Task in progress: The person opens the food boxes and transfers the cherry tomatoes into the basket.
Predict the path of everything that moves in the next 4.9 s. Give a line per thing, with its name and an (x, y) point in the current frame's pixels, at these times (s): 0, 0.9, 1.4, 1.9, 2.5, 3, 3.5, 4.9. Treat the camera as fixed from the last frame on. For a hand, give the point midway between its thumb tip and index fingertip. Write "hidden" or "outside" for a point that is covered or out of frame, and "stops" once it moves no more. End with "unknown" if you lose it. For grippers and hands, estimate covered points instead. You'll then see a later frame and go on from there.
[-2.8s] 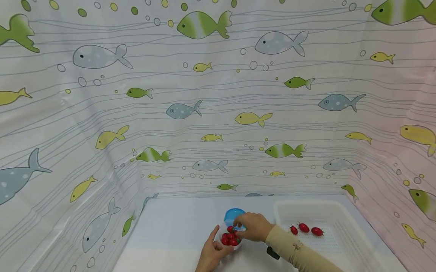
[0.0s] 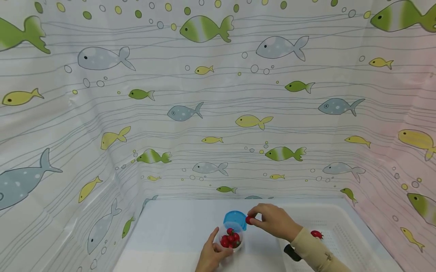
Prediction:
red cherry tomato: (249, 221) (294, 216) (319, 222) (323, 231) hidden hidden (325, 236) (325, 236)
right hand: (245, 221) (291, 218) (316, 224) (320, 233) (312, 223) (289, 217) (263, 225) (223, 238)

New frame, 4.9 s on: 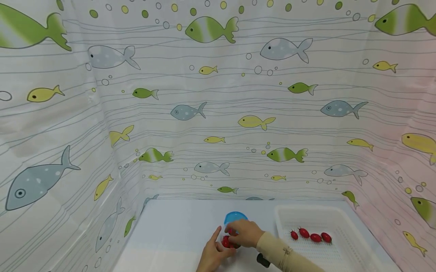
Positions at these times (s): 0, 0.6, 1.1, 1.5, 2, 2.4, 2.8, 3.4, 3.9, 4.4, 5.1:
red cherry tomato: (225, 242) (224, 241) (224, 242) (224, 242) (225, 242) (227, 238) (232, 231) (260, 213) (281, 214) (297, 225) (297, 249)
right hand: (224, 239) (221, 244) (220, 245) (219, 243) (220, 245) (222, 241) (227, 234) (255, 217) (276, 218) (293, 227) (292, 253)

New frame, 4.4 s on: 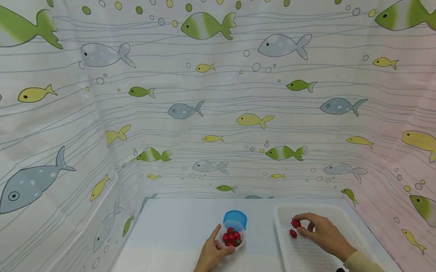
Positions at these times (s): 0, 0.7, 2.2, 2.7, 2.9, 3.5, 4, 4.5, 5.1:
red cherry tomato: (296, 224) (296, 248) hidden hidden hidden hidden hidden hidden hidden
red cherry tomato: (237, 243) (237, 243) (237, 243) (237, 243) hidden hidden hidden hidden (244, 229)
right hand: (292, 226) (291, 252) (244, 233) (233, 237) (233, 239) (232, 245) (231, 244) (231, 242) (238, 235)

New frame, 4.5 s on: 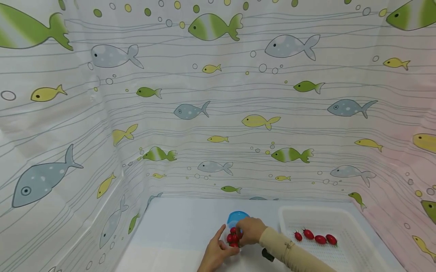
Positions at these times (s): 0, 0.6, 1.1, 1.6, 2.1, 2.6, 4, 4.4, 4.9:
red cherry tomato: hidden (249, 230) (262, 225) (280, 227) (301, 230) (312, 246) (314, 254) stops
right hand: (235, 243) (242, 236) (256, 228) (275, 230) (296, 233) (307, 249) (292, 229) (266, 225) (245, 227)

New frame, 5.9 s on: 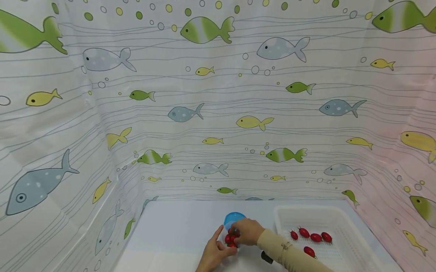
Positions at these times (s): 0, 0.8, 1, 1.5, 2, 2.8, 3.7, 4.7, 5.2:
red cherry tomato: (232, 238) hidden hidden hidden hidden (249, 224) (281, 220) (320, 244) (323, 254)
right hand: (229, 240) (231, 246) (232, 246) (232, 246) (232, 245) (243, 232) (277, 222) (316, 246) (320, 256)

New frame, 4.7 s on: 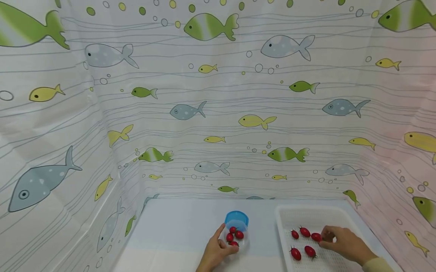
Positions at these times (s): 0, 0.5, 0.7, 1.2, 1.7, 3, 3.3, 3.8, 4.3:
red cherry tomato: (322, 243) (325, 254) (325, 254) (334, 251) stops
right hand: (317, 245) (322, 255) (322, 256) (311, 241) (274, 223) (232, 237) (232, 242) stops

